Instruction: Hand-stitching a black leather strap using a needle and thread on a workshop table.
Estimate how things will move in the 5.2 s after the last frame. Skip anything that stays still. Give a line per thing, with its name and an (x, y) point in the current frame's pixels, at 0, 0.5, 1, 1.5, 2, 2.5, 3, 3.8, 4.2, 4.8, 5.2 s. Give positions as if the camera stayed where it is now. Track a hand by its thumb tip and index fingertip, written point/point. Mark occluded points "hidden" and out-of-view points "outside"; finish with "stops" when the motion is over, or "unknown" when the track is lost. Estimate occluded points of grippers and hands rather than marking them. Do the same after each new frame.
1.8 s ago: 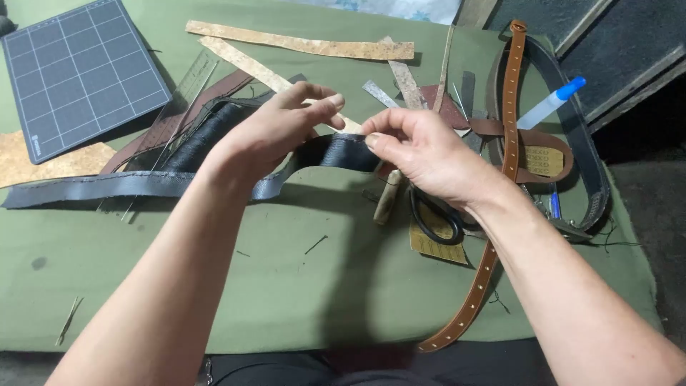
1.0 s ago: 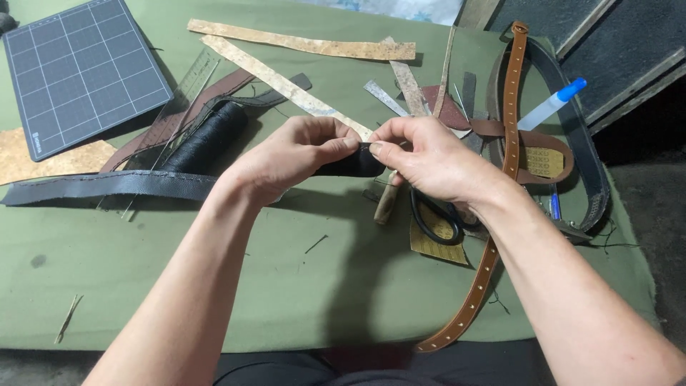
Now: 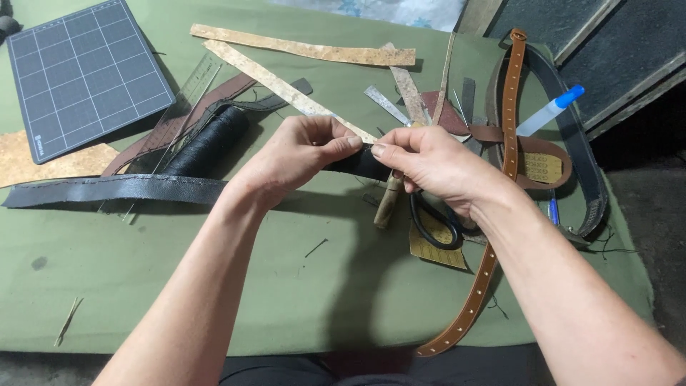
black leather strap: (198, 191) (198, 192) (199, 193) (203, 196) (205, 200) (213, 201) (217, 204) (213, 213) (212, 214) (213, 215) (219, 206)
wooden-handled awl: (390, 195) (390, 195) (390, 195) (390, 195) (390, 195) (390, 195) (400, 189) (477, 110) (492, 91) (489, 156) (457, 116)
left hand: (366, 142)/(363, 148) (364, 145)/(363, 152) (350, 136)/(354, 155) (363, 147)/(362, 150) (358, 145)/(353, 145) (352, 145)/(347, 145) (352, 147)/(348, 145) (340, 146)/(352, 144) (352, 146)/(363, 147) (357, 149)/(361, 146) (364, 145)/(367, 144)
right hand: (378, 149)/(371, 159) (377, 157)/(376, 167) (380, 155)/(382, 168) (381, 156)/(381, 167) (398, 144)/(391, 136) (429, 220)/(441, 209) (385, 205)/(413, 209) (489, 117)/(459, 111) (503, 93)/(470, 66) (473, 106)/(469, 110) (438, 127)/(428, 76)

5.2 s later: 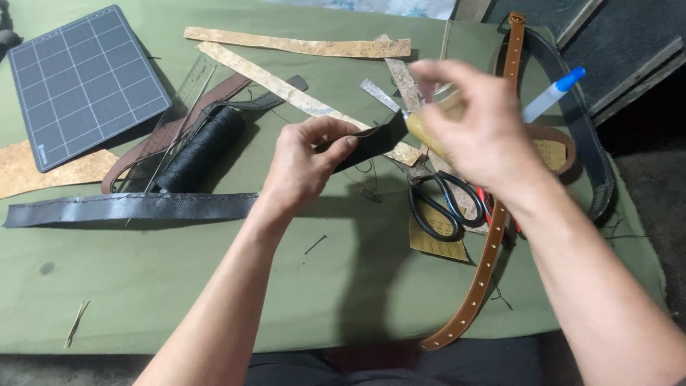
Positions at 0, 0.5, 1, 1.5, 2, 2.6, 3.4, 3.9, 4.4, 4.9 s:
wooden-handled awl: (445, 105) (415, 114) (413, 119) (405, 154) (426, 180) (415, 202) (417, 206) (420, 220) (413, 230) (410, 235)
left hand: (356, 139)/(359, 138) (358, 146)/(359, 136) (362, 141)/(361, 132) (355, 136)/(352, 135) (350, 135)/(351, 139) (345, 144)/(357, 142) (341, 154)/(358, 148) (358, 164)/(362, 157) (359, 158)/(365, 147) (358, 158)/(367, 149)
right hand: (428, 117)/(417, 65) (401, 124)/(386, 103) (399, 118)/(390, 112) (387, 160)/(383, 157) (391, 127)/(390, 87) (389, 170)/(364, 121) (389, 175)/(362, 129) (384, 189)/(374, 154) (382, 182)/(374, 151) (379, 187)/(375, 156)

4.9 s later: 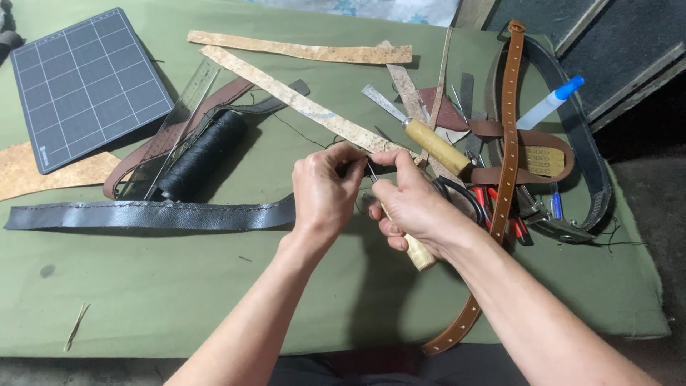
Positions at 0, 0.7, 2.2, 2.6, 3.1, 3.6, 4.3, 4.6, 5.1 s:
black leather strap: (220, 218) (228, 220) (204, 221) (209, 213) (208, 222) (189, 218) (190, 217) (194, 216) (216, 216)
wooden-handled awl: (411, 241) (399, 202) (428, 230) (428, 227) (435, 236) (433, 235) (443, 239) (442, 238) (431, 233)
left hand: (359, 165)/(368, 155) (375, 139)/(372, 131) (355, 148)/(358, 151) (363, 142)/(364, 144) (370, 148)/(372, 149) (359, 146)/(365, 146) (367, 135)/(366, 134) (353, 147)/(354, 144) (363, 147)/(367, 143)
right hand: (380, 193)/(375, 162) (369, 156)/(379, 115) (389, 181)/(374, 133) (394, 163)/(383, 127) (390, 157)/(384, 125) (386, 158)/(378, 150) (381, 163)/(370, 153) (385, 163)/(374, 153) (383, 159)/(400, 112)

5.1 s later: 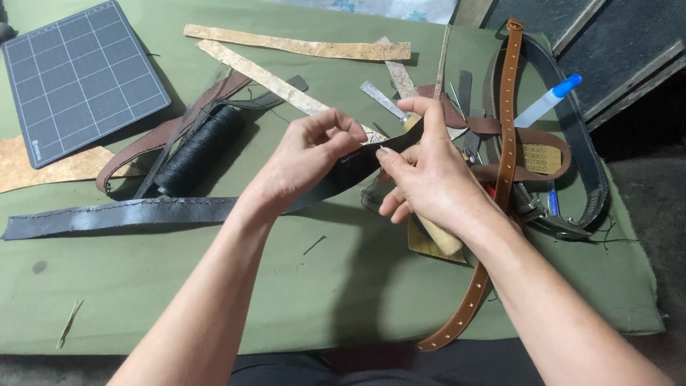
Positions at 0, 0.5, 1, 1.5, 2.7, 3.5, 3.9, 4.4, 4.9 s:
wooden-handled awl: (431, 228) (421, 218) (419, 230) (404, 233) (417, 197) (427, 201) (459, 212) hidden hidden
sewing needle with black thread: hidden hidden hidden hidden hidden hidden hidden (343, 129) (372, 139)
left hand: (363, 142)/(367, 138) (369, 144)/(367, 139) (360, 138)/(355, 136) (364, 146)/(357, 143) (355, 141)/(353, 140) (358, 141)/(361, 126) (351, 142)/(352, 128) (357, 140)/(363, 128) (362, 142)/(366, 132)
right hand: (384, 154)/(401, 107) (387, 158)/(410, 89) (385, 165)/(384, 130) (384, 171)/(374, 141) (387, 156)/(375, 128) (393, 167)/(386, 131) (428, 168)/(432, 123) (380, 174)/(398, 138) (379, 159)/(383, 152)

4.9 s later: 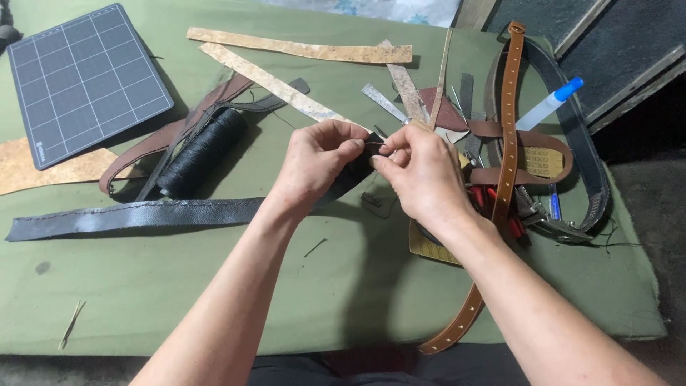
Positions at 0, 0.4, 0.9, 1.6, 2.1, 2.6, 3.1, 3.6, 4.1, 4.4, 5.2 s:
sewing needle with black thread: (372, 143) (367, 149) (376, 147) (375, 145) hidden hidden hidden (376, 139) (378, 138) (382, 144) (392, 161)
left hand: (362, 146)/(366, 135) (363, 152)/(372, 139) (371, 154)/(373, 144) (377, 150)/(380, 144) (378, 155)/(378, 148) (368, 151)/(368, 158) (366, 147)/(368, 149) (366, 137)/(371, 139) (373, 139)/(373, 135) (372, 141)/(375, 139) (372, 149)/(374, 144)
right hand: (378, 162)/(383, 155) (382, 156)/(381, 155) (382, 154)/(376, 139) (382, 144)/(378, 144) stops

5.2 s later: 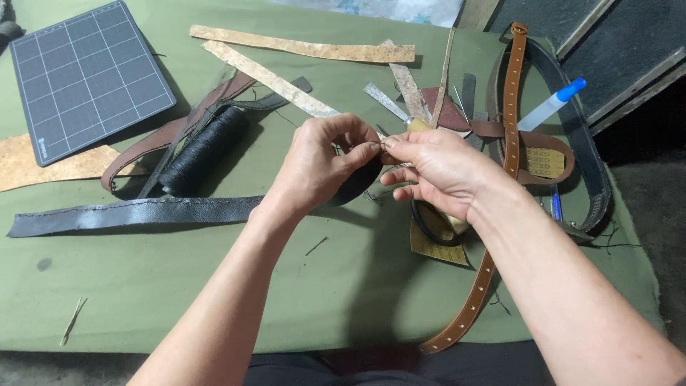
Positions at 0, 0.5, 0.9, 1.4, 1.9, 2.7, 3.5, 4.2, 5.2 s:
black leather strap: (220, 210) (219, 211) (220, 213) (210, 212) (194, 213) (266, 213) (274, 211) (269, 206) (201, 216)
sewing needle with black thread: (394, 161) (386, 150) (378, 141) (369, 129) (367, 130) (349, 125) (327, 110) hidden hidden
left hand: (375, 148)/(376, 144) (373, 147)/(373, 146) (355, 141)/(356, 136) (355, 129)/(353, 135) (371, 150)/(368, 152) (354, 137)/(363, 123) (334, 125)/(345, 111) (354, 135)/(350, 116) (373, 144)/(372, 148)
right hand: (382, 140)/(381, 149) (380, 148)/(384, 155) (432, 126)/(422, 126) (597, 107)/(598, 107) (380, 138)/(358, 140) (383, 136)/(382, 145) (372, 129)/(366, 144) (380, 146)/(380, 145) (383, 142)/(385, 141)

